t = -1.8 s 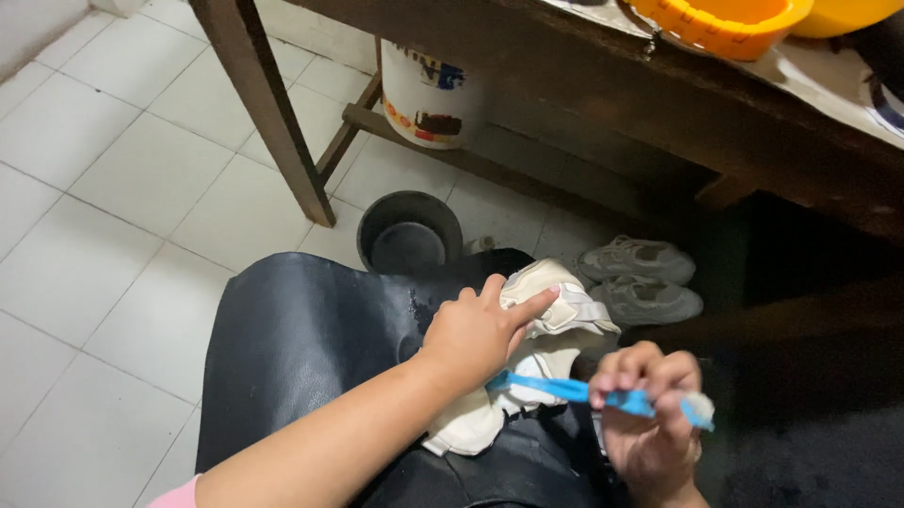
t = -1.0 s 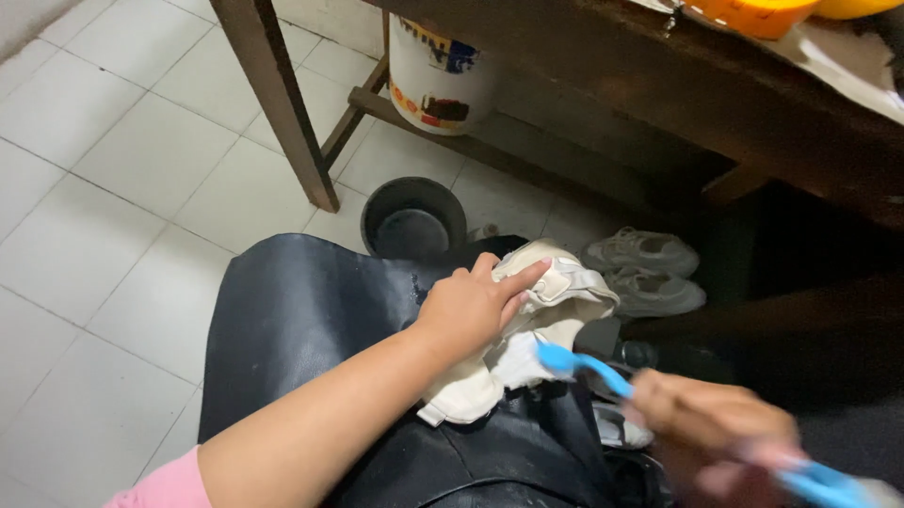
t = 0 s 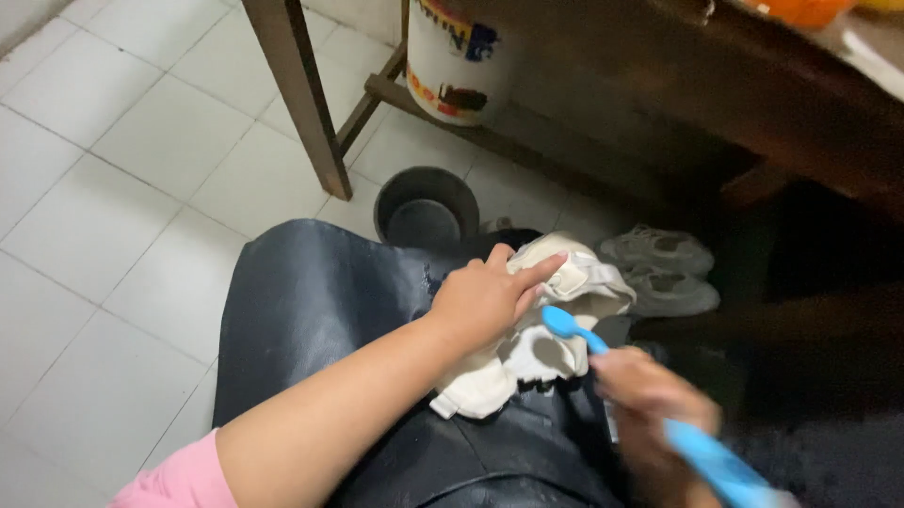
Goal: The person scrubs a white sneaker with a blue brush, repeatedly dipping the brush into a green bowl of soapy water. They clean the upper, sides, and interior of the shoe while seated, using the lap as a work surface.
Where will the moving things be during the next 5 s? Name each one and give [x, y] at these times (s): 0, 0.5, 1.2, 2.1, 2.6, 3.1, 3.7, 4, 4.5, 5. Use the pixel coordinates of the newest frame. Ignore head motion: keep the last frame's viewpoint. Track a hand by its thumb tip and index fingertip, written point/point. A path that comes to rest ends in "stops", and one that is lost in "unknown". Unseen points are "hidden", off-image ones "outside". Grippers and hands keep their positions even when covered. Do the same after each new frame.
white laceless sneaker: [531, 322] [529, 323] [528, 314] [528, 320] [530, 317] [526, 303] [527, 311] [527, 314] [529, 318] [524, 311]
blue long-handled brush: [653, 409] [649, 419] [698, 368] [678, 361] [603, 360] [614, 348] [599, 369] [652, 379] [655, 413] [604, 392]
right hand: [670, 379]/[640, 417] [603, 377]/[613, 422] [648, 329]/[648, 391] [619, 323]/[629, 374] [575, 314]/[568, 355] [573, 318]/[565, 357] [586, 333]/[573, 362] [640, 336]/[617, 376] [592, 383]/[598, 414] [573, 366]/[576, 386]

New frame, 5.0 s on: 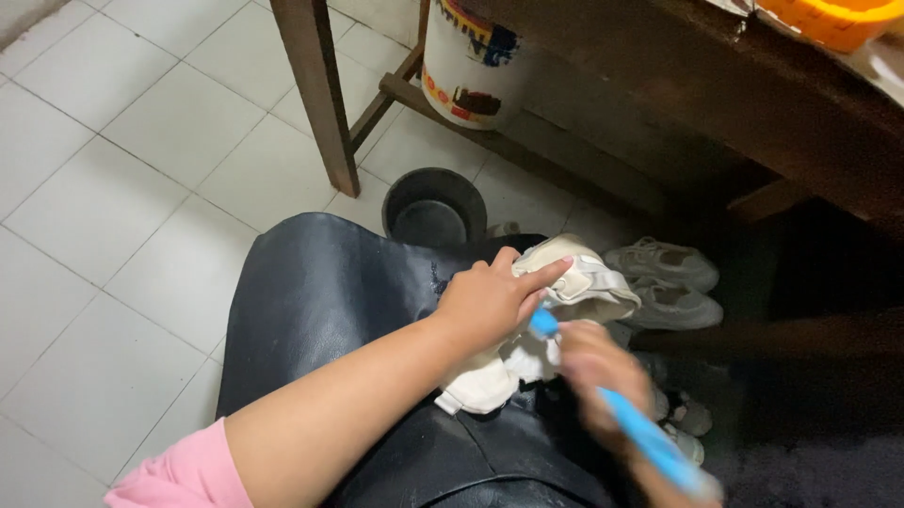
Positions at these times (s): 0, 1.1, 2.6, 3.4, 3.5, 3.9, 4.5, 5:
white laceless sneaker: [534, 322] [540, 285] [495, 254] [510, 364] [507, 357] [498, 357] [499, 355] [513, 352]
blue long-handled brush: [616, 405] [865, 347] outside [678, 400] [610, 374] [593, 385] [697, 364] [645, 363]
left hand: [542, 298]/[565, 263] [547, 222]/[570, 185] [498, 178]/[506, 136] [504, 313]/[571, 298] [500, 311]/[567, 292] [517, 311]/[559, 289] [486, 315]/[559, 285] [511, 317]/[544, 312]
right hand: [587, 379]/[587, 399] outside/[861, 342] [874, 238]/[846, 202] [654, 411]/[640, 418] [589, 380]/[590, 392] [575, 384]/[581, 395] [671, 358]/[673, 382] [621, 363]/[614, 377]

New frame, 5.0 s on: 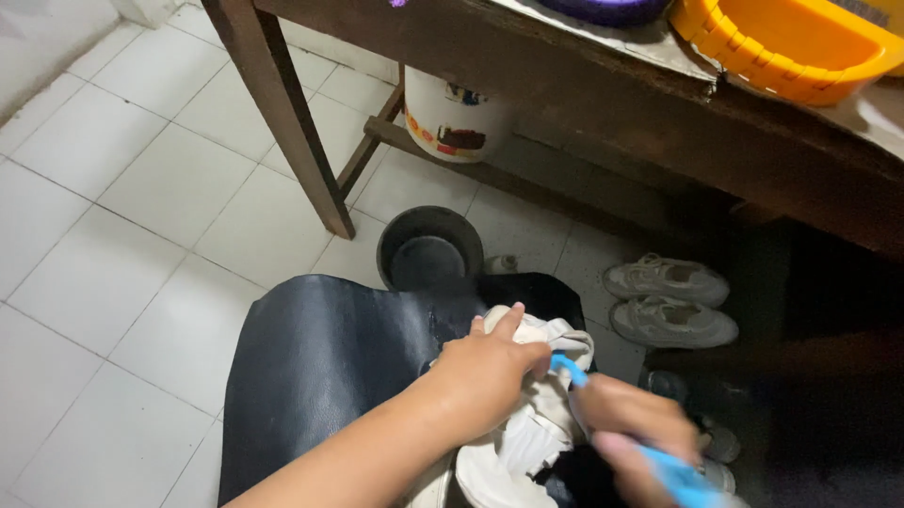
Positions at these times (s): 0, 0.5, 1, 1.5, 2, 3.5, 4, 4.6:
blue long-handled brush: [643, 444] [613, 453] [720, 449] [652, 456] [736, 465] [592, 431] [667, 463] [590, 461]
left hand: [503, 380]/[539, 369] [483, 380]/[534, 349] [487, 379]/[538, 343] [488, 383]/[535, 344] [492, 389]/[540, 352] [500, 385]/[550, 336] [504, 384]/[553, 336] [495, 392]/[552, 336]
right hand: [616, 452]/[612, 456] [607, 456]/[606, 475] [699, 441]/[688, 456] [626, 440]/[642, 468] [699, 445]/[691, 468] [567, 399]/[585, 435] [626, 441]/[640, 476] [563, 422]/[581, 450]

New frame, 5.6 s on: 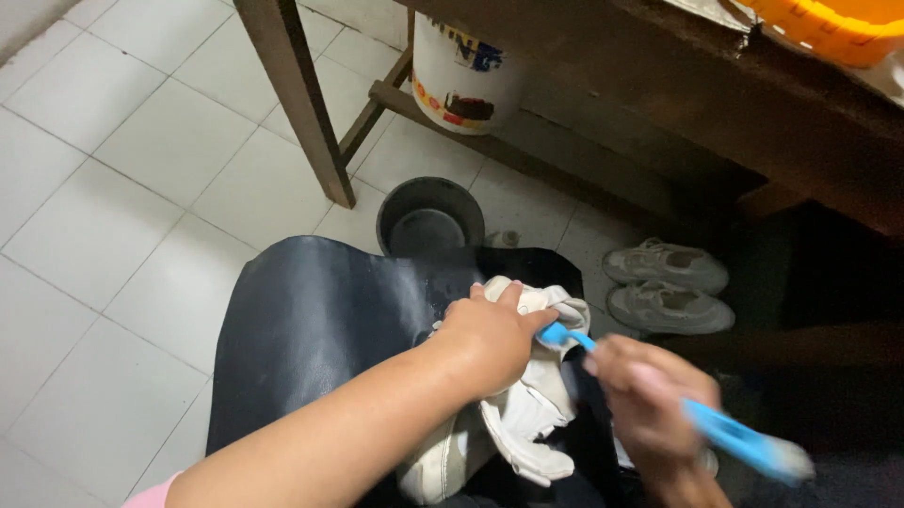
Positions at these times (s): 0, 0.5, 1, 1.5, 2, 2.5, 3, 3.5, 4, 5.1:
white laceless sneaker: [497, 395] [498, 395] [500, 392] [503, 394] [503, 391] [500, 389] [501, 402] [505, 387] [694, 231] [557, 373]
blue long-handled brush: [667, 398] [640, 429] [728, 428] [723, 421] [631, 413] [739, 420] [777, 378] [842, 386] hidden [825, 392]
left hand: [499, 351]/[554, 306] [496, 354]/[557, 308] [501, 349]/[558, 310] [499, 352]/[560, 310] [500, 353]/[560, 312] [494, 349]/[557, 311] [521, 350]/[571, 314] [501, 337]/[569, 311] [704, 59]/outside [600, 407]/[590, 361]
right hand: [631, 382]/[628, 409] [613, 414]/[624, 432] [724, 414]/[726, 460] [693, 393]/[676, 426] [595, 378]/[601, 409] [698, 408]/[675, 446] outside/[821, 407] outside/[853, 404] unknown

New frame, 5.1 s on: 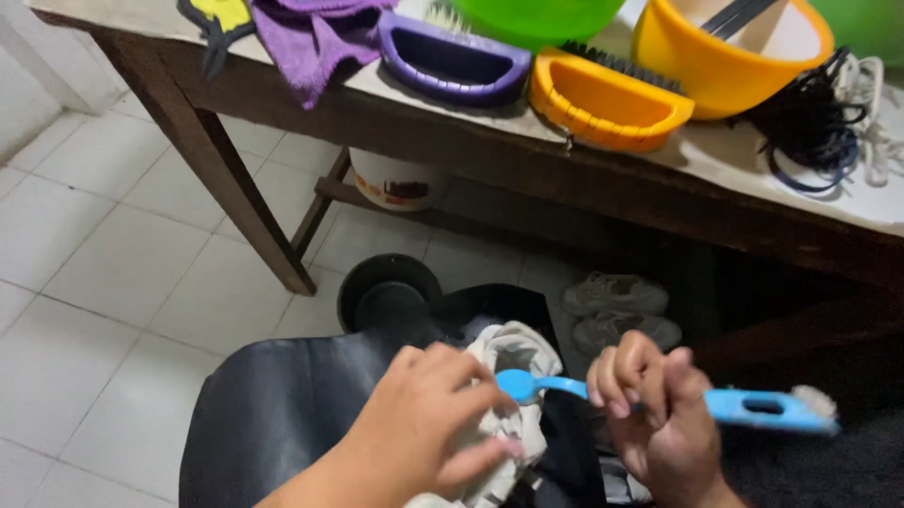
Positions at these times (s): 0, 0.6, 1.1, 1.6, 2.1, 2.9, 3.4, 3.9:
white laceless sneaker: [477, 430] [480, 429] [471, 436] [459, 429] [457, 435] stops
blue long-handled brush: [664, 401] [587, 451] [614, 429] [571, 431] [598, 407] [605, 396] [602, 403] [580, 419]
left hand: [514, 452]/[505, 412] [513, 501]/[514, 473] [491, 492]/[497, 472] [482, 494]/[491, 492] [505, 492]/[506, 444] [485, 494]/[522, 428] [481, 498]/[511, 448] [484, 501]/[523, 413]
right hand: [687, 361]/[664, 427] [568, 447]/[589, 449] [591, 431]/[599, 446] [534, 427]/[566, 442] [556, 401]/[582, 431] [541, 385]/[573, 419] [541, 391]/[572, 423] [541, 399]/[574, 429]

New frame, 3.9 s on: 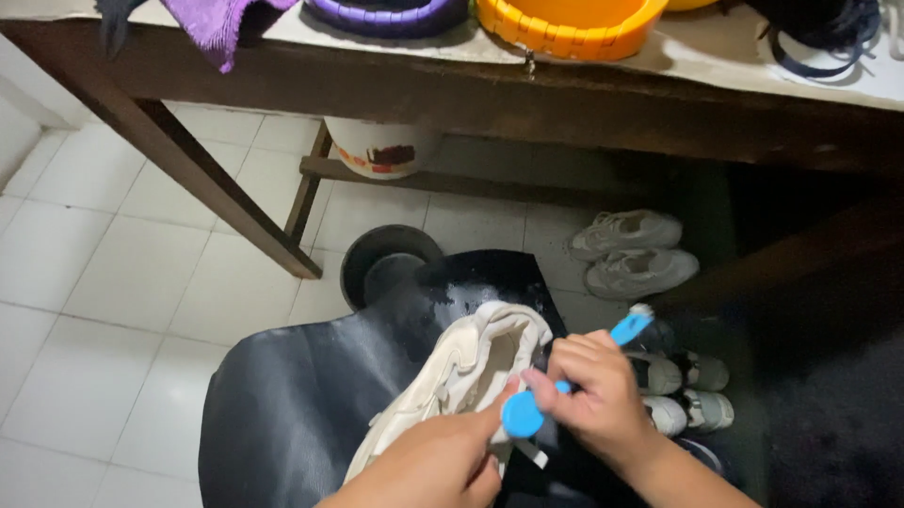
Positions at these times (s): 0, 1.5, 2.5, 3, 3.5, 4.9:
blue long-handled brush: [582, 370] [551, 398] [576, 353] [618, 314] [607, 318] [662, 255]
left hand: [489, 463]/[523, 370] [484, 468]/[526, 379] [481, 464]/[513, 366] [481, 467]/[507, 370] [479, 467]/[515, 394] [484, 467]/[516, 378]
right hand: [539, 354]/[577, 380] [522, 377]/[550, 405] [528, 345]/[555, 376] [553, 315]/[577, 351] [542, 322]/[572, 357] [576, 258]/[598, 301]

